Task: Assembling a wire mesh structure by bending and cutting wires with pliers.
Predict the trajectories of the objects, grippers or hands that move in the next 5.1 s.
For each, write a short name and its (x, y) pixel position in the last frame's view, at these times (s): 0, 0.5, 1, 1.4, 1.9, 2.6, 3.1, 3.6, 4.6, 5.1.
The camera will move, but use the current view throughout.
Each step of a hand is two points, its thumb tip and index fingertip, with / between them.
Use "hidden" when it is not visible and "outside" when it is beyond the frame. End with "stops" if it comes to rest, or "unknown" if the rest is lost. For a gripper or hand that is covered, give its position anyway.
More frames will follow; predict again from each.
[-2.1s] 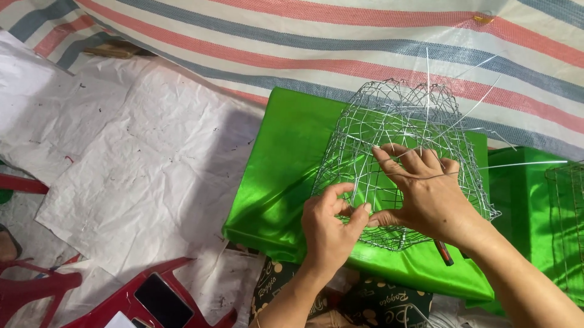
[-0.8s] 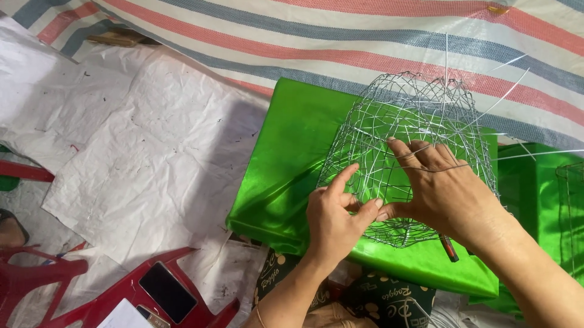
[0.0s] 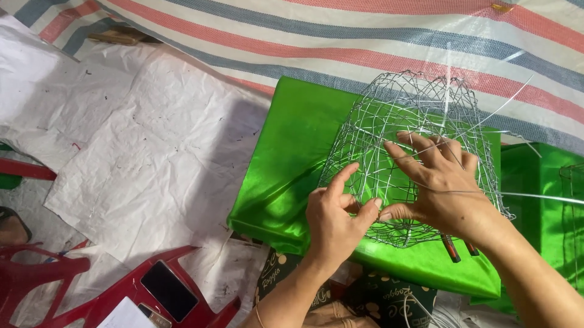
silver wire mesh cage: (413, 157) (417, 153) (419, 155) (419, 155) (424, 159) (431, 164) (434, 164) (437, 163) (409, 158) (413, 156)
red and black pliers: (456, 242) (456, 242) (456, 242) (456, 242) (456, 242) (500, 234) (434, 281) (414, 259) (411, 230) (392, 253)
long loose silver wire: (418, 303) (418, 303) (418, 303) (418, 303) (418, 303) (418, 303) outside (417, 327) outside outside
left hand: (378, 199)/(357, 163) (377, 198)/(354, 170) (370, 217)/(366, 201) (371, 213)/(373, 207) (360, 211)/(367, 206) (363, 214)/(369, 205) (358, 212)/(365, 200) (362, 214)/(365, 200) (357, 215)/(365, 199) (361, 209)/(366, 197)
right hand: (383, 222)/(385, 146) (384, 228)/(407, 194) (380, 217)/(391, 219) (391, 223)/(396, 221) (514, 251)/(522, 247) (480, 243)/(480, 244) (402, 306)/(382, 284) (400, 300)/(376, 257) (435, 297)/(439, 261) (394, 307)/(372, 264)

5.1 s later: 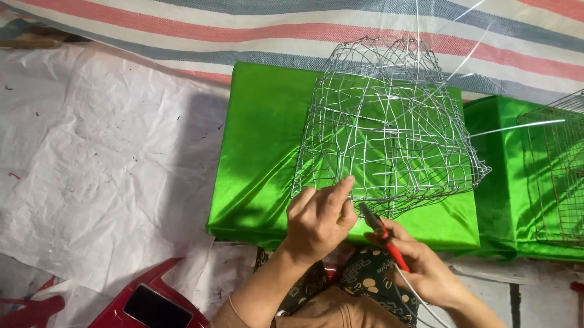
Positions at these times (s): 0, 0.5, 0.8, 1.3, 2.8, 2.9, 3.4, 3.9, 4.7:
silver wire mesh cage: (388, 128) (412, 129) (412, 128) (412, 127) (408, 127) (406, 128) (406, 126) (408, 129) (409, 130)
red and black pliers: (385, 237) (369, 231) (366, 233) (372, 233) (370, 232) (369, 231) (380, 235) (381, 239) (401, 237)
long loose silver wire: (418, 296) (398, 299) (390, 297) (397, 300) (393, 290) (392, 288) (396, 283) (399, 292) (422, 289)
left hand: (343, 192)/(347, 179) (339, 192)/(342, 178) (334, 197)/(328, 188) (340, 195)/(326, 199) (340, 205)/(326, 203) (339, 206)/(325, 204) (350, 207)/(351, 200) (359, 208)/(355, 203) (349, 204)/(364, 190)
right hand: (390, 280)/(363, 242) (354, 267)/(346, 236) (367, 273)/(354, 263) (368, 277)/(352, 258) (377, 275)/(359, 253) (377, 272)/(360, 251) (387, 275)/(359, 257) (388, 285)/(354, 257) (415, 285)/(363, 252)

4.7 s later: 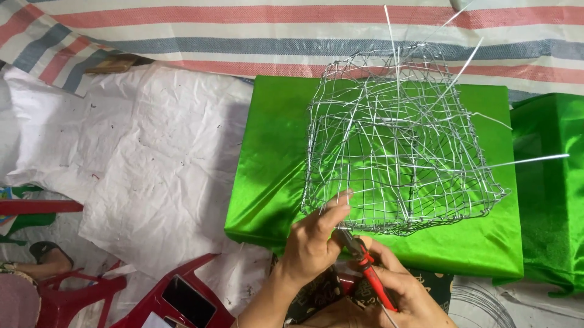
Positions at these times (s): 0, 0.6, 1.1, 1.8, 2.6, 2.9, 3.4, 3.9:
long loose silver wire: (391, 319) (380, 300) (376, 290) (384, 290) (381, 298) (381, 301) (389, 302) (406, 325)
left hand: (338, 219)/(343, 207) (336, 230)/(339, 223) (345, 225)/(337, 221) (349, 231)/(339, 213) (352, 227)/(347, 200) (361, 230)/(347, 199) (359, 229)/(343, 203) (343, 226)/(339, 208)
right hand: (379, 313)/(343, 271) (365, 303)/(343, 271) (370, 295)/(344, 271) (389, 288)/(359, 290) (386, 294)/(357, 294) (373, 300)/(354, 293) (388, 301)/(355, 294) (374, 305)/(348, 271)

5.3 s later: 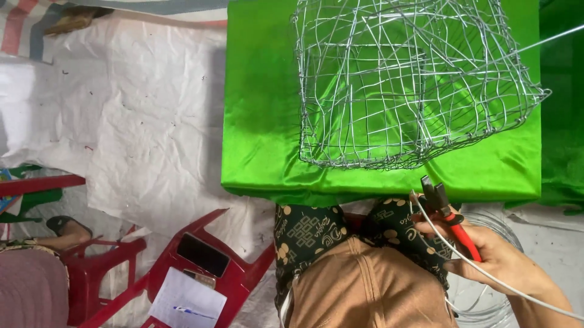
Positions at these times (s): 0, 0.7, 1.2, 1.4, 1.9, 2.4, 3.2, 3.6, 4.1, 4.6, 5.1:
silver wire mesh cage: (406, 73) (406, 73) (406, 73) (406, 73) (408, 64) (409, 61) (415, 63) (415, 64) (413, 59) stops
red and black pliers: (450, 219) (445, 215) (441, 215) (449, 210) (478, 230) (412, 265) (390, 213) (388, 207) (381, 214) (379, 211) (378, 209)
long loose silver wire: (465, 260) (475, 258) (498, 254) (499, 250) (490, 246) (506, 258) stops
left hand: (95, 141)/(105, 136) (175, 221)/(185, 221) (302, 203)/(314, 205) (368, 182)/(364, 176) (373, 188)/(388, 153) (392, 191)/(381, 152) (381, 159)/(374, 150) (382, 159)/(376, 149) (389, 158)/(381, 144) (392, 168)/(380, 146) (375, 165)/(374, 148)
right hand: (442, 265)/(420, 228) (439, 261)/(416, 227) (438, 261)/(410, 222) (441, 260)/(417, 221) (452, 244)/(446, 227) (401, 278)/(380, 264) (379, 262)/(357, 231) (379, 253)/(358, 228) (385, 265)/(360, 244) (399, 256)/(380, 245) (384, 246)/(377, 245)

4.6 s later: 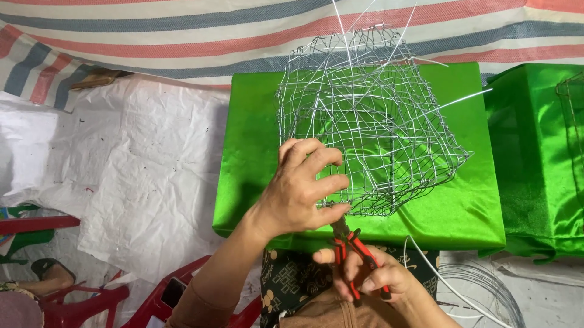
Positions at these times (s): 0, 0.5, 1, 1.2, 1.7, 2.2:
red and black pliers: (349, 246) (350, 246) (351, 250) (355, 258) (405, 207) (443, 169)
left hand: (352, 205)/(341, 187) (339, 203)/(336, 189) (337, 200)/(337, 186) (335, 198)/(340, 186) (289, 225)/(290, 215) (273, 230)/(257, 217)
right hand: (367, 288)/(350, 278) (356, 281)/(350, 280) (361, 295)/(343, 282) (357, 296)/(343, 285) (514, 287)/(475, 284) (434, 193)/(446, 186)

